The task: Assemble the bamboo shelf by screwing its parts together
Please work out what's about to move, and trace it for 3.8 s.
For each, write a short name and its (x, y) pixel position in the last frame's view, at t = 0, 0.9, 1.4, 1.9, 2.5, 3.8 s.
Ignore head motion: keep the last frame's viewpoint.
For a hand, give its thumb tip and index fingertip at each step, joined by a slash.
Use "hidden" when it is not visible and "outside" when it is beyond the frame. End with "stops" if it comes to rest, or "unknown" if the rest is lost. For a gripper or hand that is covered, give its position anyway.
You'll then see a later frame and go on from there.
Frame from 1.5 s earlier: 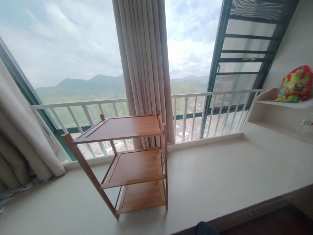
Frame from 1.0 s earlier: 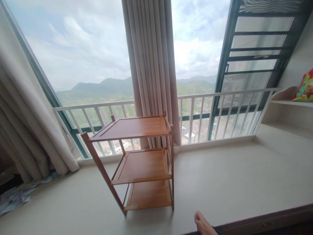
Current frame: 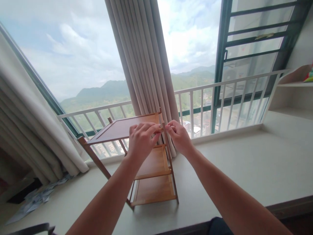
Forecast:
left hand: (159, 132)/(160, 127) (160, 129)/(163, 126) (164, 128)/(166, 127) stops

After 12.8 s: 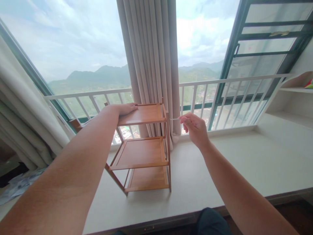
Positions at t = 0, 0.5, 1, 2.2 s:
right hand: (183, 118)/(180, 121) (180, 114)/(181, 122) (182, 118)/(183, 114) (182, 118)/(187, 126)

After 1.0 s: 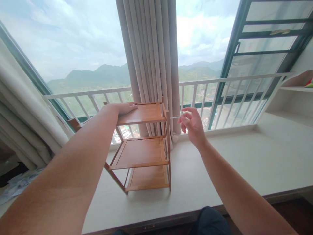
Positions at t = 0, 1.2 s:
right hand: (182, 117)/(183, 113) (182, 117)/(187, 125)

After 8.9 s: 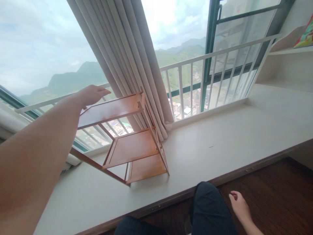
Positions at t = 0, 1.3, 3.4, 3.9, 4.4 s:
three-tier bamboo shelf: (130, 145) (128, 147) (109, 166) (115, 165) (118, 163)
left hand: (109, 90)/(104, 94) (129, 117)/(132, 113) outside/(26, 170) (81, 195)/(86, 205) (79, 196)/(80, 213)
right hand: (230, 193)/(231, 193) (204, 180)/(202, 181) unknown

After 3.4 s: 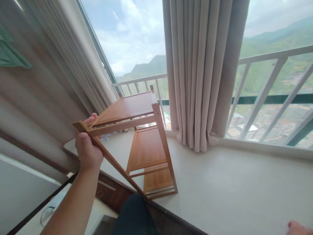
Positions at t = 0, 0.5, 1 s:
three-tier bamboo shelf: (142, 145) (146, 146) (149, 146)
left hand: (80, 134)/(98, 125) (117, 159)/(118, 168) (117, 158)/(113, 171)

